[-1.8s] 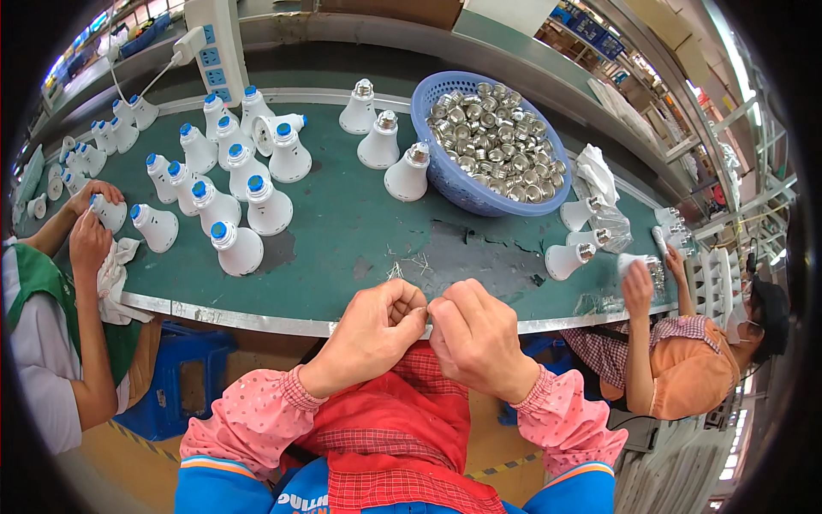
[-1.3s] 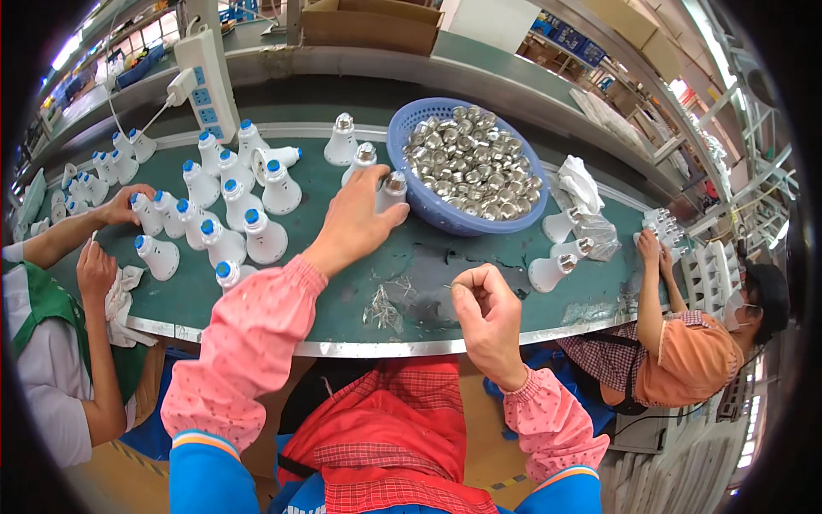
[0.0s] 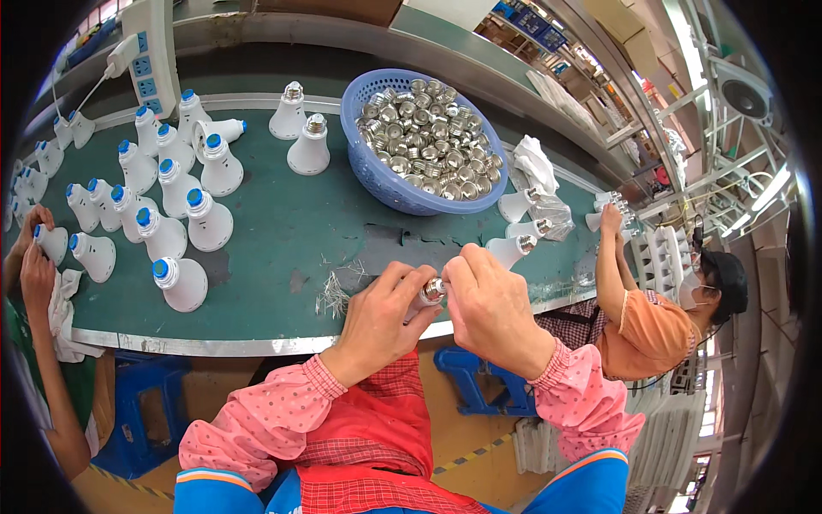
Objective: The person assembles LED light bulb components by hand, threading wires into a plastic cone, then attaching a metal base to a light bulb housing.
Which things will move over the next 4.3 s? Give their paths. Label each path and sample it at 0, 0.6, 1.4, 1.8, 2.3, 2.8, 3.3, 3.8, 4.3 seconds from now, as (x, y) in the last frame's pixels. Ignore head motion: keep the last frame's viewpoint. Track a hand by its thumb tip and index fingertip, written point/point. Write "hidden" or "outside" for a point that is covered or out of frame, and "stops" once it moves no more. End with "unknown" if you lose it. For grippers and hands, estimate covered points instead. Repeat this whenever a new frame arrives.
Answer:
white bulb housing with metal base: (428, 296) (427, 295) (450, 286) (503, 274) (493, 280) stops
short thin wire: hidden hidden (475, 276) (526, 305) (356, 267) hidden hidden hidden hidden
short thin wire: hidden hidden hidden hidden hidden (369, 288) (380, 305) (378, 311) (373, 312)
left hand: (434, 310)/(432, 274) (433, 311)/(430, 273) (457, 303)/(454, 268) (492, 296)/(490, 264) (400, 365)/(402, 356) (354, 310)/(353, 290) (372, 314)/(366, 308) (367, 318)/(368, 312) (354, 317)/(353, 310)
right hand: (457, 296)/(456, 282) (447, 281)/(446, 279) (493, 282)/(484, 279) (531, 305)/(527, 302) (373, 277)/(370, 266) (382, 293)/(384, 283) (390, 311)/(393, 303) (386, 316)/(389, 310) (387, 335)/(386, 323)

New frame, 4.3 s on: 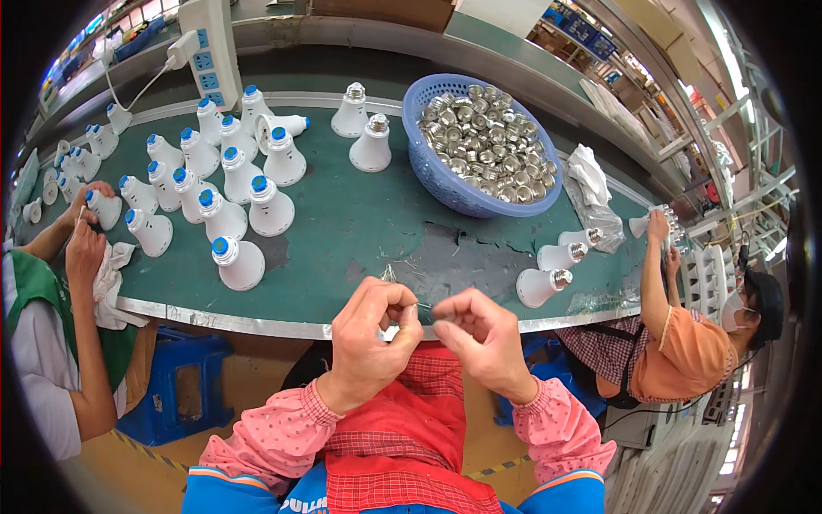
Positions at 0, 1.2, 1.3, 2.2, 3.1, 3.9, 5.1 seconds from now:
white bulb housing with metal base: (371, 145) (371, 145) (371, 145) (371, 145) (469, 304) (480, 303) (480, 303)
short thin wire: (425, 306) (428, 310) (429, 311) (424, 311) (494, 298) hidden hidden
left hand: (407, 310)/(406, 302) (420, 316)/(419, 311) (421, 318)/(419, 313) (413, 305)/(414, 305) (471, 316)/(474, 282) (479, 318)/(483, 283) (481, 319)/(482, 282)
right hand: (436, 330)/(437, 319) (436, 314)/(440, 312) (438, 315)/(443, 312) (437, 310)/(440, 312) (499, 300)/(500, 298) (501, 305)/(505, 292) (499, 281)/(500, 285)

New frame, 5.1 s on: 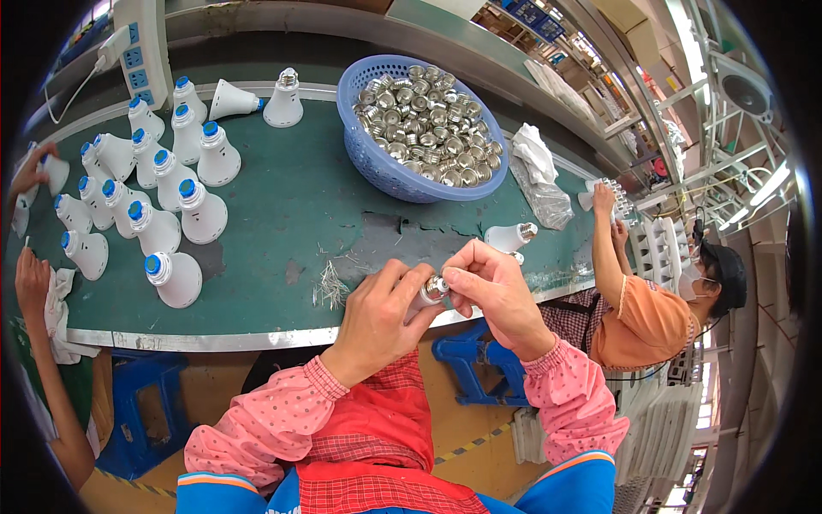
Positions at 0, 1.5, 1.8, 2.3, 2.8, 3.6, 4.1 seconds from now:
white bulb housing with metal base: (430, 293) (428, 292) (429, 293) (430, 292) (429, 297) (460, 279) (478, 275)
left hand: (432, 309)/(430, 271) (429, 309)/(427, 270) (434, 308)/(428, 270) (429, 307)/(427, 270) (428, 310)/(425, 273) (458, 290)/(452, 258) (404, 283)/(405, 262)
right hand: (448, 269)/(449, 273) (448, 279)/(453, 275) (447, 281)/(451, 275) (453, 275)/(448, 272) (448, 281)/(447, 275) (464, 283)/(464, 266) (468, 295)/(471, 285)

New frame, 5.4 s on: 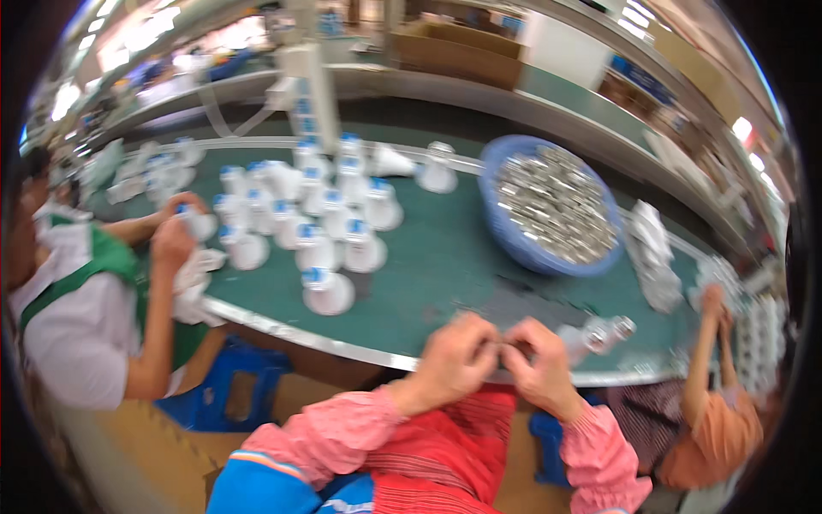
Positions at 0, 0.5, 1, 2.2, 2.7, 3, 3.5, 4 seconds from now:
white bulb housing with metal base: (437, 170) (437, 170) (437, 170) (437, 170) (437, 170) (437, 170) (437, 170) (458, 191)
short thin wire: hidden hidden hidden (499, 365) (499, 351) (496, 352) (519, 343) (547, 351)
left hand: (493, 344)/(491, 338) (506, 343)/(504, 335) (502, 358)/(503, 349) (490, 359)/(498, 354) (492, 354)/(493, 352) (488, 356)/(488, 351) (494, 292)/(490, 278) (469, 187)/(447, 174)
right hand: (507, 347)/(511, 346) (519, 342)/(525, 345) (517, 365)/(519, 360) (506, 358)/(511, 357) (502, 355)/(505, 353) (502, 360)/(509, 355) (521, 348)/(527, 349) (551, 356)/(551, 357)

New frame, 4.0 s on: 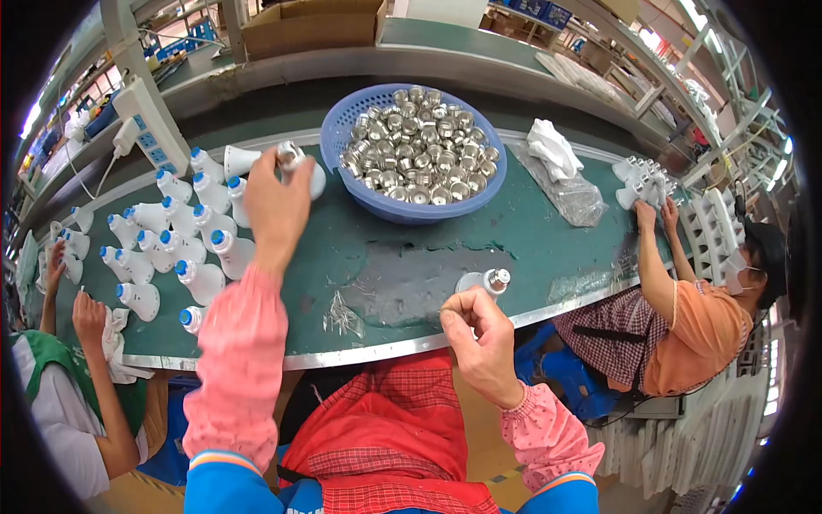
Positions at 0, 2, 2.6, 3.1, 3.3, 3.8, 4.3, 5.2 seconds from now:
white bulb housing with metal base: (299, 170) (438, 306) (434, 306) (433, 305) (434, 305) (431, 302) (425, 303) (463, 290)
left hand: (307, 162)/(285, 156) (439, 320)/(432, 291) (440, 319)/(427, 286) (437, 319)/(427, 286) (438, 320)/(427, 286) (431, 318)/(425, 284) (433, 314)/(423, 281) (470, 307)/(474, 271)
right hand: (446, 315)/(447, 315) (465, 319)/(453, 297) (441, 289)/(443, 289) (436, 288)/(443, 288) (435, 289)/(443, 288) (437, 286)/(441, 286) (427, 289)/(436, 292) (507, 309)/(499, 312)

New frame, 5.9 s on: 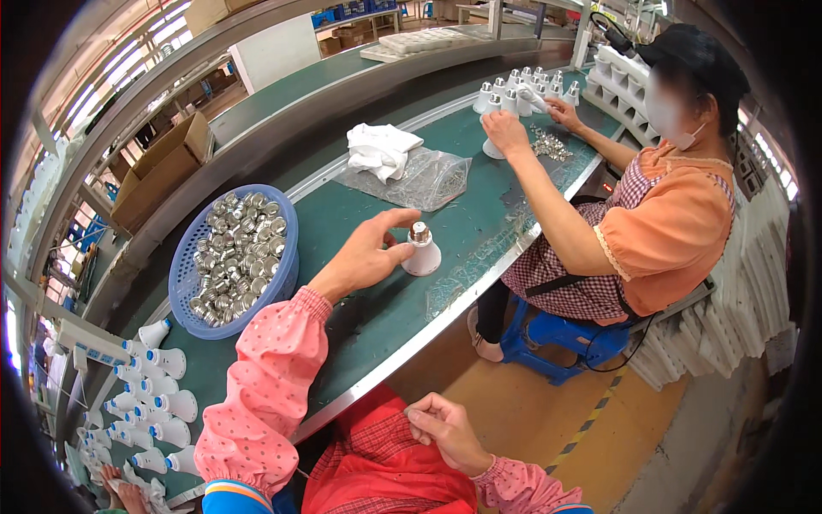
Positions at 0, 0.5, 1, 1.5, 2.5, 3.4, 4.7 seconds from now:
handful of metal screw bases: hidden hidden hidden hidden (263, 260) (193, 304) (236, 463)
left hand: (412, 247)/(419, 217) (413, 216)/(422, 217) (416, 218)/(422, 221) (417, 214)/(421, 219) (273, 267)/(274, 240) (176, 280)/(187, 278) (233, 466)/(238, 444)
right hand: (412, 411)/(410, 412) (409, 413)/(405, 413) (407, 410)/(405, 411) (403, 414)/(402, 417) (380, 429)/(381, 433) (329, 439)/(333, 438) (179, 393)/(167, 389)

